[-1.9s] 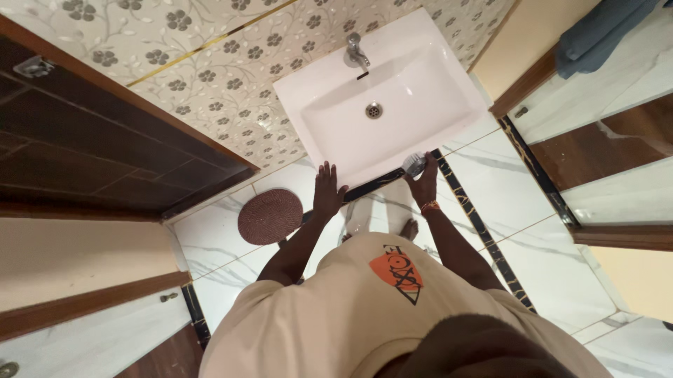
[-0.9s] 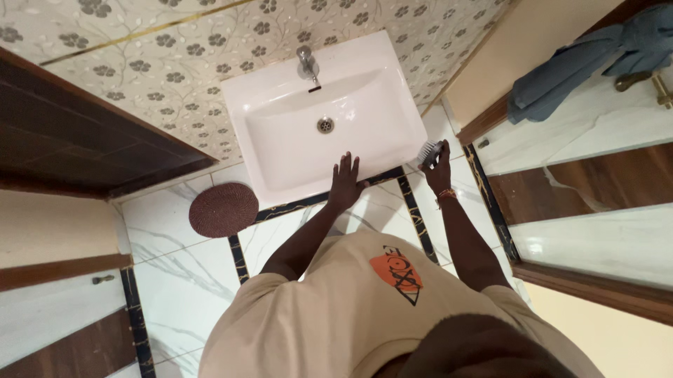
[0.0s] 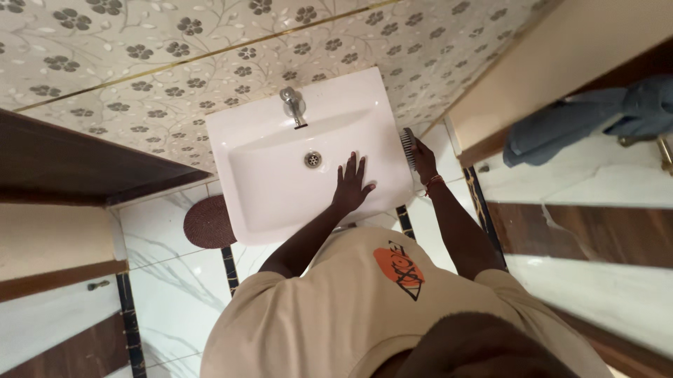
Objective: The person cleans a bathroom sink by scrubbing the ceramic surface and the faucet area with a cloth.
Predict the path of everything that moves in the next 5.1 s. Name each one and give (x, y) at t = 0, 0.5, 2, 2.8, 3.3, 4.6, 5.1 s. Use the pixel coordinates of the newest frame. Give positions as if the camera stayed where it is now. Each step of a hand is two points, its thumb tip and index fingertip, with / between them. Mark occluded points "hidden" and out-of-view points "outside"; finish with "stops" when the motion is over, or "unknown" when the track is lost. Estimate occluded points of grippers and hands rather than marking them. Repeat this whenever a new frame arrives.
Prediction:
grey scrub brush: (409, 148) (427, 94) (408, 91) (384, 88) (340, 104) (386, 106) (391, 137)
left hand: (375, 186)/(361, 159) (396, 153)/(371, 136) (407, 148)/(376, 146) (396, 165)/(366, 164) (393, 176)/(364, 178) (386, 178)/(360, 176) (362, 208)/(337, 199)
right hand: (409, 140)/(408, 131) (427, 81)/(422, 74) (405, 88)/(398, 75) (396, 101)/(385, 90) (352, 111)/(340, 106) (392, 110)/(386, 104) (396, 147)/(392, 138)

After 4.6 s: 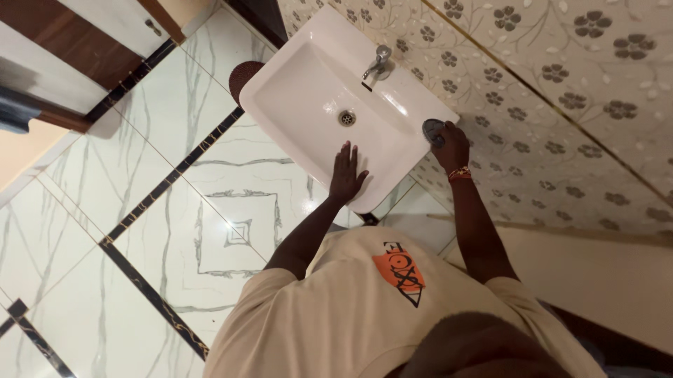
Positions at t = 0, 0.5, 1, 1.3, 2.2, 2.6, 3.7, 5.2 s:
grey scrub brush: (434, 132) (409, 155) (373, 162) (367, 156) (292, 98) (287, 72) hidden outside
left hand: (368, 172)/(354, 146) (330, 168)/(323, 141) (317, 163)/(323, 137) (315, 160)/(325, 136) (283, 94)/(290, 76) (283, 83)/(288, 63) (298, 53)/(305, 28) outside
right hand: (434, 142)/(436, 132) (403, 166)/(407, 156) (368, 170)/(373, 163) (356, 158)/(370, 160) (294, 114)/(296, 96) (279, 81)/(301, 51) (271, 58)/(305, 52) (357, 86)/(371, 77)

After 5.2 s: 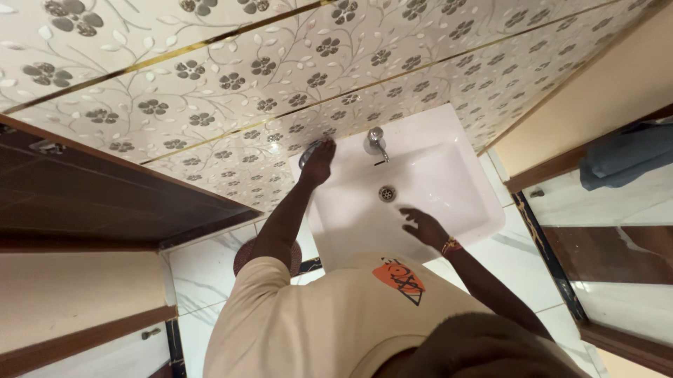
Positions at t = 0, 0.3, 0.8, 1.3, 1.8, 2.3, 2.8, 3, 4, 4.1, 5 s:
grey scrub brush: (310, 154) (323, 148) (314, 157) (307, 172) (299, 214) (321, 256) (332, 265) (337, 270) (387, 274) (390, 270) (473, 264)
left hand: (326, 162)/(335, 141) (334, 160)/(351, 146) (330, 166)/(325, 151) (309, 188)/(304, 167) (299, 229)/(297, 207) (319, 271)/(321, 250) (335, 281)/(330, 236) (340, 284)/(332, 240) (391, 287)/(381, 255) (387, 289)/(376, 256) (382, 308)/(363, 280)
right hand: (403, 227)/(400, 209) (386, 212)/(385, 198) (379, 214)/(375, 204) (372, 242)/(366, 229) (334, 273)/(335, 258) (336, 278)/(342, 258) (333, 269)/(337, 249) (338, 274)/(337, 258) (388, 284)/(384, 269) (395, 284)/(395, 268) (460, 272)/(473, 252)

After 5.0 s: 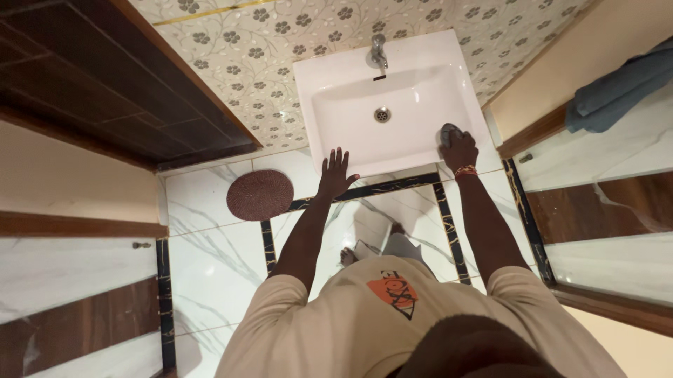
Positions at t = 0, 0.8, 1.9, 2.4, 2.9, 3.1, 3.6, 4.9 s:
grey scrub brush: (449, 135) (458, 141) (418, 118) (350, 136) (402, 129) (355, 147) (426, 128) (360, 152)
left hand: (361, 173)/(347, 148) (370, 175)/(347, 153) (366, 155)/(350, 137) (361, 158)/(343, 134) (359, 156)/(340, 133) (355, 154)/(336, 132) (361, 156)/(347, 137) (360, 155)/(345, 136)
right hand: (437, 142)/(451, 124) (448, 147)/(455, 144) (412, 121)/(413, 114) (347, 144)/(350, 132) (393, 134)/(393, 128) (355, 152)/(351, 146) (423, 141)/(419, 132) (360, 155)/(358, 150)

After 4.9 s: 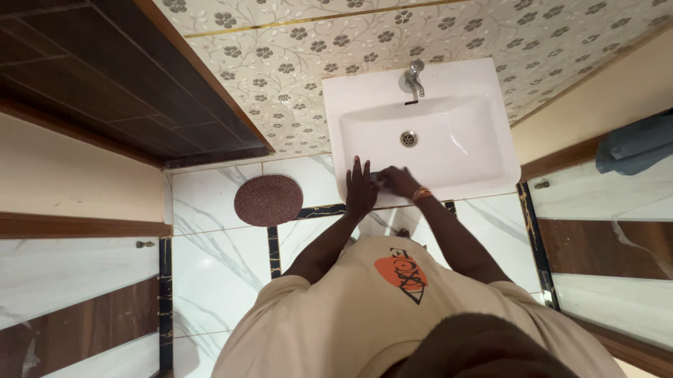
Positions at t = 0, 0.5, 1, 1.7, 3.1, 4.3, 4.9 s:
grey scrub brush: (380, 178) (437, 165) (379, 183) (390, 174) (426, 212) (475, 182) (457, 184)
left hand: (381, 184)/(366, 162) (381, 185)/(364, 164) (379, 188)/(375, 173) (399, 182)/(386, 172) (430, 224)/(419, 199) (389, 215)/(369, 194) (390, 213)/(369, 191)
right hand: (380, 182)/(377, 176) (434, 173)/(434, 161) (377, 186)/(378, 175) (433, 187)/(441, 165) (454, 235)/(449, 228) (470, 179)/(478, 181) (446, 183)/(460, 181)

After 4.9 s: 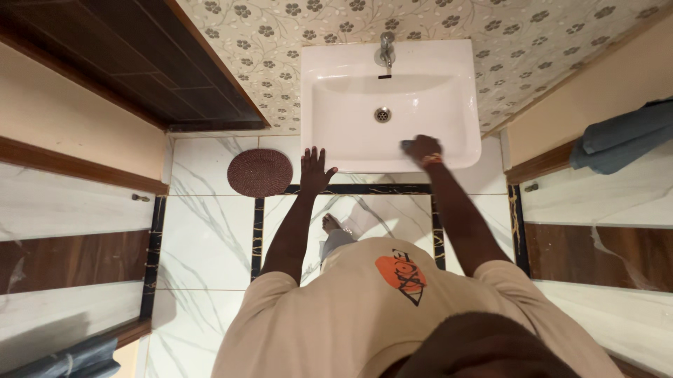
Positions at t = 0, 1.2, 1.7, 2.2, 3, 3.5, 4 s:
grey scrub brush: (411, 147) (452, 147) (389, 152) (463, 147) (415, 142) (447, 115) (411, 119)
left hand: (341, 166)/(324, 144) (343, 168)/(326, 147) (343, 168)/(325, 147) (344, 168)/(321, 145) (371, 150)/(361, 127) (371, 139)/(357, 119) (398, 128)/(386, 116)
right hand: (400, 145)/(416, 145) (441, 155)/(460, 142) (387, 164)/(396, 147) (453, 157)/(467, 145) (413, 153)/(418, 140) (451, 120)/(450, 110) (414, 124)/(401, 117)

